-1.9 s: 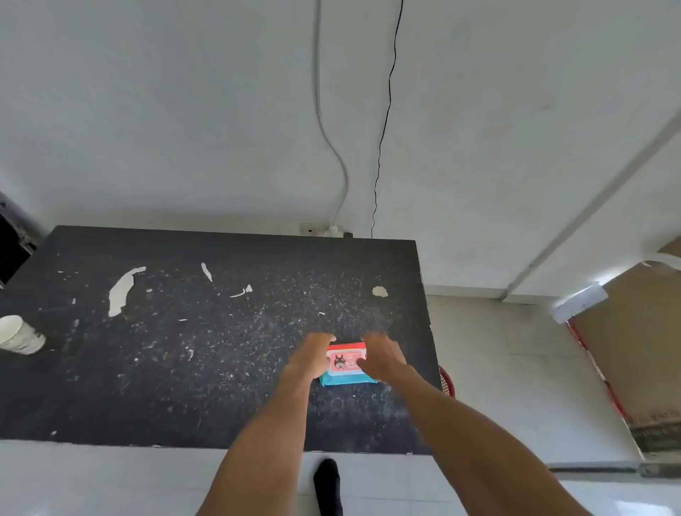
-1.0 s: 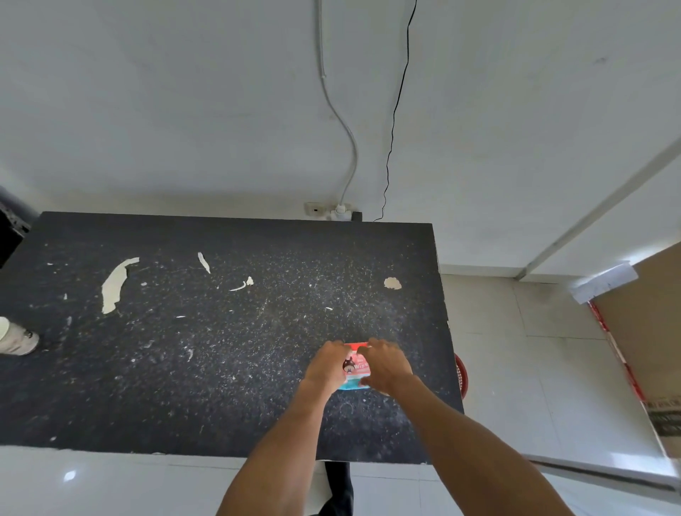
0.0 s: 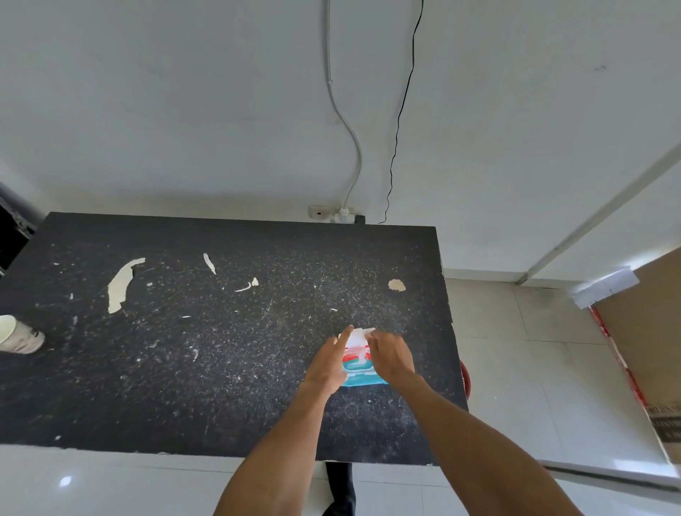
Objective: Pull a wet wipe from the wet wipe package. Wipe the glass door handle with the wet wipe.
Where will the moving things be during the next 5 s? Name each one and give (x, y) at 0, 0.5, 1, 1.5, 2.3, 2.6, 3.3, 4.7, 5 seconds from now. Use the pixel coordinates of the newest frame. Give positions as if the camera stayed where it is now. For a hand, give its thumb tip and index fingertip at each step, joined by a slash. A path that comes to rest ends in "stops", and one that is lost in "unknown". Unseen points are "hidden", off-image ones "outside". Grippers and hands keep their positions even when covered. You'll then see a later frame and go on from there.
white wet wipe: hidden hidden (389, 352) (389, 410) (379, 395) (381, 389) (428, 450) hidden hidden
left hand: (346, 371)/(347, 323) (341, 371)/(346, 342) (345, 373)/(358, 344) (342, 380)/(353, 353) (344, 376)/(348, 351) (351, 373)/(350, 348) (399, 457)/(401, 409) unknown
right hand: (370, 334)/(370, 340) (358, 360)/(360, 350) (398, 335)/(402, 339) (378, 379)/(364, 359) (376, 373)/(369, 349) (368, 365)/(371, 348) (439, 445)/(427, 412) unknown

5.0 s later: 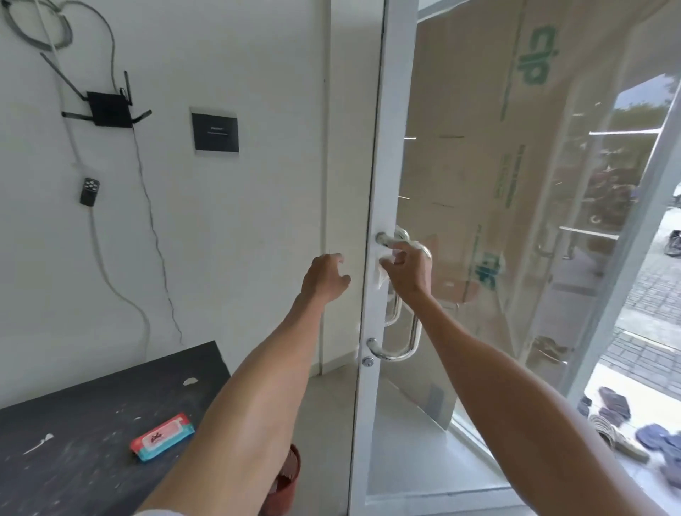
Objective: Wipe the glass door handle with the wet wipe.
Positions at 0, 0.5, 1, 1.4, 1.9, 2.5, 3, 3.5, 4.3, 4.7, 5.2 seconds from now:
white wet wipe: (381, 270) (411, 250) (410, 232) (405, 232) (405, 231) (403, 244) (401, 255) (398, 251) (391, 249) (385, 258) (388, 246)
left hand: (345, 277)/(342, 260) (406, 255)/(404, 251) (404, 235)/(403, 237) (390, 236)/(394, 237) (405, 234)/(395, 236) (397, 237)/(399, 229) (399, 235)/(392, 239) (395, 244)/(393, 238) (386, 258)/(382, 246) (369, 277)/(367, 276) (376, 254)/(379, 231)
right hand: (386, 261)/(388, 248) (413, 243)/(421, 232) (415, 227)/(422, 218) (419, 228)/(424, 220) (414, 224)/(414, 214) (412, 239)/(411, 228) (399, 237)/(404, 234) (407, 238)/(409, 245) (399, 240)/(400, 242) (385, 245)/(404, 246) (391, 231)/(394, 226)

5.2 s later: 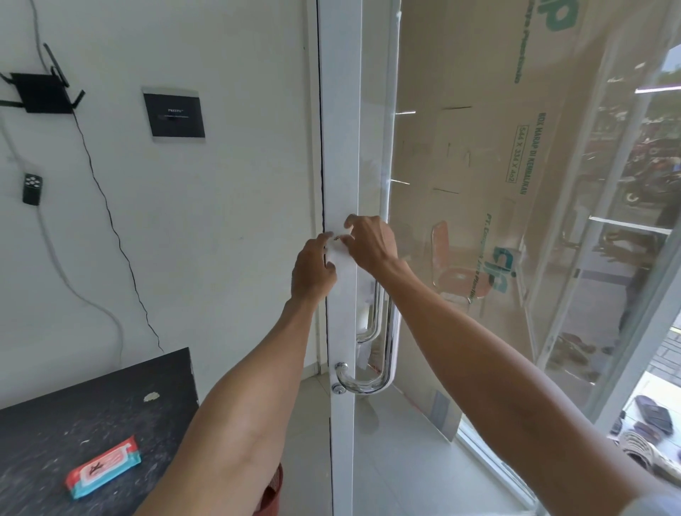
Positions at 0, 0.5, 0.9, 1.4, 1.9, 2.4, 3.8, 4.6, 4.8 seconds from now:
white wet wipe: (339, 255) (337, 254) (350, 260) (348, 255) (340, 248) (355, 259) (360, 257) (375, 267) (380, 283)
left hand: (326, 265)/(329, 235) (316, 265)/(337, 241) (321, 260)/(335, 239) (326, 263)/(338, 239) (331, 260)/(342, 241) (334, 255)/(346, 243) (344, 257)/(350, 247) (347, 254)/(355, 238) (350, 254)/(355, 240)
right hand: (343, 235)/(348, 229) (344, 249)/(351, 248) (357, 259)/(367, 253) (352, 258)/(359, 250) (356, 251)/(348, 254) (354, 256)/(359, 241) (363, 257)/(365, 244) (380, 262)/(389, 253) (382, 278)/(394, 278)

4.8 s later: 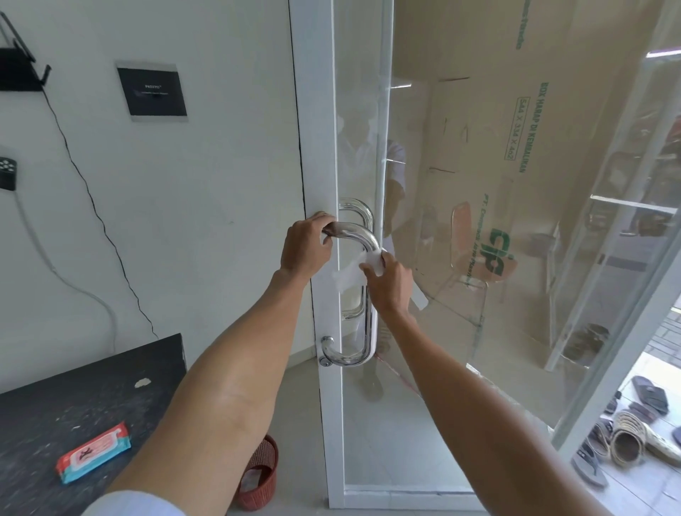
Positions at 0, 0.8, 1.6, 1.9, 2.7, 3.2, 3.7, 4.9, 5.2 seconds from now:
white wet wipe: (362, 269) (371, 289) (371, 304) (372, 261) (372, 266) (370, 272) (369, 309) (369, 329) (353, 357)
right hand: (363, 264)/(377, 263) (367, 292)/(374, 295) (367, 306)/(373, 310) (369, 260)/(374, 266) (366, 267)/(373, 268) (365, 274)/(371, 276) (365, 313)/(369, 312) (365, 330)/(369, 332) (360, 358)/(363, 368)

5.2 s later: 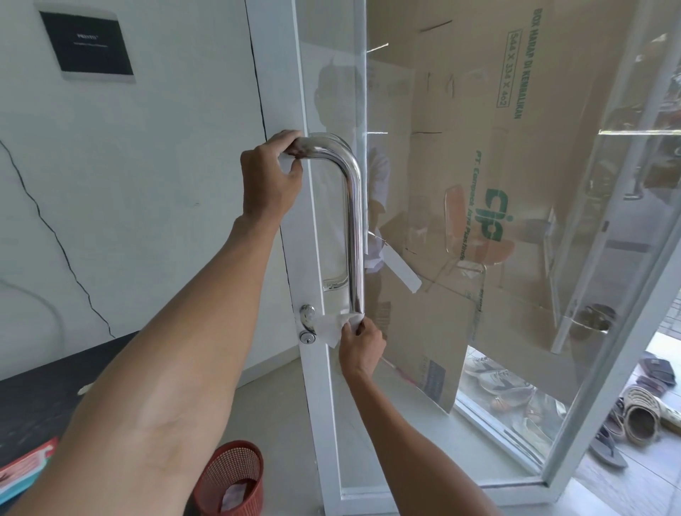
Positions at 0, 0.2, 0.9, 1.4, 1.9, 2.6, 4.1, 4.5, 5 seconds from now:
white wet wipe: (338, 326) (337, 328) (353, 205) (338, 157) (333, 154) (330, 157) (297, 145) (304, 145) (310, 155)
white-framed glass door with chrome handle: (471, 223) (471, 223) (471, 223) (471, 223) (471, 223) (471, 223) (500, 141) (466, 145) (454, 147)
left hand: (298, 160)/(302, 140) (297, 161)/(301, 137) (273, 169)/(297, 134) (287, 154)/(299, 134) (319, 150)/(332, 139) (312, 154)/(309, 138) (272, 144)/(286, 144) (286, 149)/(292, 142) (295, 145)/(299, 139)
right hand: (348, 327)/(352, 337) (354, 325)/(351, 336) (355, 213)/(359, 215) (327, 156)/(341, 152) (326, 160)/(346, 127) (331, 194)/(354, 179) (336, 193)/(357, 181) (335, 195)/(355, 188) (338, 199)/(358, 196)

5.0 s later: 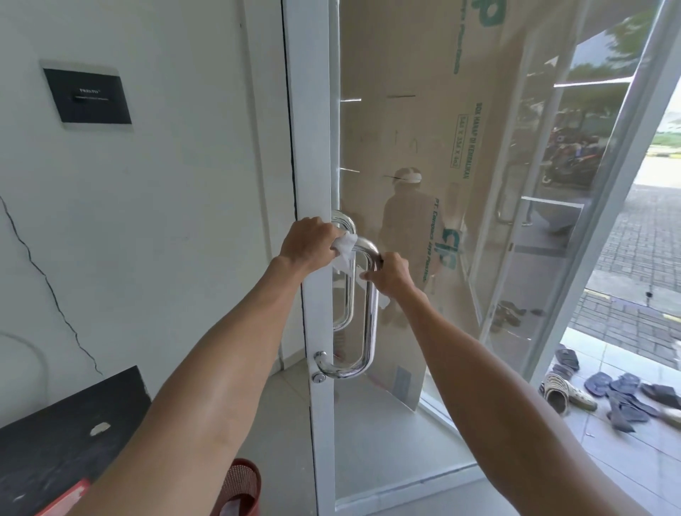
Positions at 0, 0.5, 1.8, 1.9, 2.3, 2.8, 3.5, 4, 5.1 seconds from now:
white wet wipe: (345, 250) (349, 258) (348, 274) (346, 273) (351, 274) (347, 263) (360, 267) (357, 278) (382, 309)
white-framed glass door with chrome handle: (441, 250) (435, 262) (436, 266) (437, 266) (435, 266) (434, 269) (413, 279) (409, 278) (406, 277)
left hand: (335, 244)/(336, 238) (346, 259)/(355, 233) (306, 228)/(299, 202) (311, 220)/(298, 193) (318, 209)/(294, 176) (322, 208)/(304, 197) (319, 210)/(304, 205) (317, 211)/(307, 202) (317, 215)/(305, 203)
right hand: (360, 275)/(372, 271) (364, 283)/(382, 282) (341, 256)/(342, 249) (332, 263)/(340, 251) (344, 268)/(352, 254) (347, 276)/(353, 251) (360, 279)/(362, 260) (364, 272)/(366, 257) (382, 305)/(398, 308)

